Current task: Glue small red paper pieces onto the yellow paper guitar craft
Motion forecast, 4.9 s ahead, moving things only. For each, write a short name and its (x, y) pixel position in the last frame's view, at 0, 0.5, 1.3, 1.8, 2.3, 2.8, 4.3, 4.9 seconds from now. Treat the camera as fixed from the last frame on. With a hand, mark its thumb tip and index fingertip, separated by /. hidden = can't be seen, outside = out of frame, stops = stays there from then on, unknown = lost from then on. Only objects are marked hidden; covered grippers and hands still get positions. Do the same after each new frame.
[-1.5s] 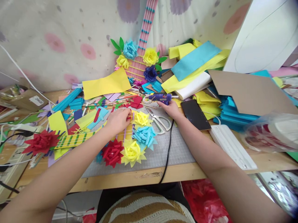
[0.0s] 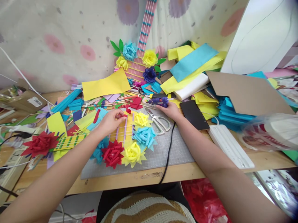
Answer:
small red paper piece: (124, 115) (126, 114) (126, 111) (126, 111) (127, 112) (127, 109) stops
left hand: (127, 117)/(123, 118) (126, 115)/(125, 116) (127, 114)/(126, 116) (128, 114)/(126, 114) (128, 113)/(126, 114) (127, 113)/(124, 110) (127, 114)/(126, 114) (129, 114)/(129, 114)
right hand: (155, 106)/(159, 105) (155, 106)/(159, 106) (155, 105)/(158, 105) (154, 107)/(160, 107) (149, 104)/(151, 96) (132, 115)/(126, 104) (132, 114)/(127, 106) (134, 111)/(133, 104)

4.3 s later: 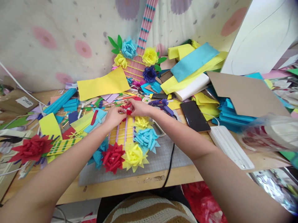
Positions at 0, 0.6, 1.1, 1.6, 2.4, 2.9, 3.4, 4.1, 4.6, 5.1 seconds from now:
blue hot glue gun: (160, 103) (160, 103) (160, 103) (160, 103) (160, 103) (160, 103) (158, 103) (152, 102) (142, 112) (142, 112)
small red paper piece: (127, 110) (127, 110) (128, 110) (128, 112) (121, 118) stops
left hand: (126, 115)/(126, 115) (129, 116)/(128, 115) (129, 115)/(128, 113) (129, 117)/(129, 112) (120, 122)/(117, 118) (119, 118)/(114, 116) (126, 119)/(118, 116) (127, 121)/(122, 119) (124, 119)/(122, 118) (123, 119)/(121, 118)
right hand: (132, 115)/(127, 106) (134, 112)/(133, 105) (133, 112)/(133, 105) (134, 112)/(134, 105) (143, 110)/(143, 110) (165, 96)/(167, 93) unknown

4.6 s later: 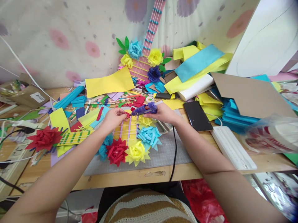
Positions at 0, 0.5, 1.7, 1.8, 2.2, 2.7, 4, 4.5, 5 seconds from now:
blue hot glue gun: (146, 109) (146, 110) (147, 109) (147, 109) (154, 103) (166, 93) (166, 100) stops
small red paper piece: (128, 114) (128, 115) (129, 114) (129, 114) (129, 115) (128, 114) (143, 109) (134, 107) (134, 107)
left hand: (128, 115)/(126, 115) (127, 115)/(126, 115) (128, 115)/(127, 115) (128, 116)/(127, 115) (130, 117)/(128, 117) (131, 117)/(128, 116) (141, 114)/(147, 97) (132, 97)/(133, 85) (128, 108)/(128, 103)
right hand: (142, 117)/(148, 115) (142, 117)/(147, 115) (143, 116)/(147, 114) (143, 116)/(148, 114) (150, 111)/(153, 108) (161, 99)/(164, 103) (144, 111)/(147, 104) (146, 104)/(147, 101) (140, 107)/(142, 104)

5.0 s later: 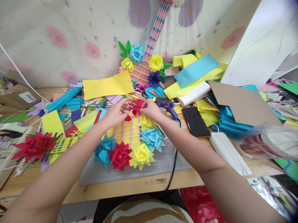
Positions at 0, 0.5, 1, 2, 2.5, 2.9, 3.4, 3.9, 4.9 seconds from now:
left hand: (129, 112)/(128, 106) (128, 113)/(128, 107) (128, 113)/(128, 109) (127, 114)/(128, 111) (127, 113)/(127, 110) (128, 112)/(135, 104) (130, 115)/(137, 107) (134, 117)/(137, 107) (137, 115)/(136, 104)
right hand: (141, 111)/(142, 108) (138, 111)/(140, 108) (139, 110)/(140, 107) (136, 111)/(137, 109) (140, 108)/(139, 109) (139, 110)/(138, 110) (139, 109)/(137, 110) (140, 109)/(137, 109) (148, 106)/(146, 104)

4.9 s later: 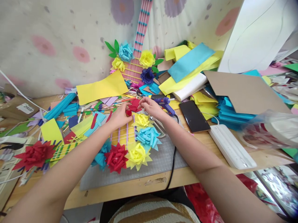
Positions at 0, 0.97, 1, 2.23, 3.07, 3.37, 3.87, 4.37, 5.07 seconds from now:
blue hot glue gun: (162, 101) (162, 101) (162, 101) (162, 101) (161, 102) (160, 102) (160, 95) (147, 112) (154, 99)
left hand: (132, 116)/(131, 105) (114, 111)/(113, 107) (114, 112)/(113, 109) (119, 116)/(120, 115) (125, 122)/(122, 113) (123, 121)/(121, 115) (126, 123)/(119, 112) (129, 126)/(124, 116) (125, 122)/(125, 112)
right hand: (142, 105)/(140, 104) (141, 106)/(143, 108) (142, 105)/(143, 108) (155, 120)/(158, 121) (160, 111)/(164, 108) (159, 109)/(162, 109) (154, 104)/(157, 103) (146, 119)/(144, 115) (147, 106)/(151, 108)

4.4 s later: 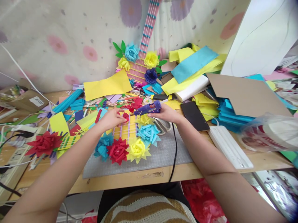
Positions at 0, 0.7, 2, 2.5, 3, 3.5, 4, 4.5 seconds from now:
blue hot glue gun: (149, 108) (156, 97) (154, 99) (151, 106) (148, 110) stops
left hand: (131, 121)/(126, 112) (127, 118)/(127, 108) (129, 110)/(122, 112) (127, 112)/(124, 112) (130, 116)/(126, 112) stops
right hand: (147, 116)/(146, 112) (149, 103)/(152, 106) (149, 107)/(155, 108) (148, 114)/(146, 109) (145, 117)/(149, 116) stops

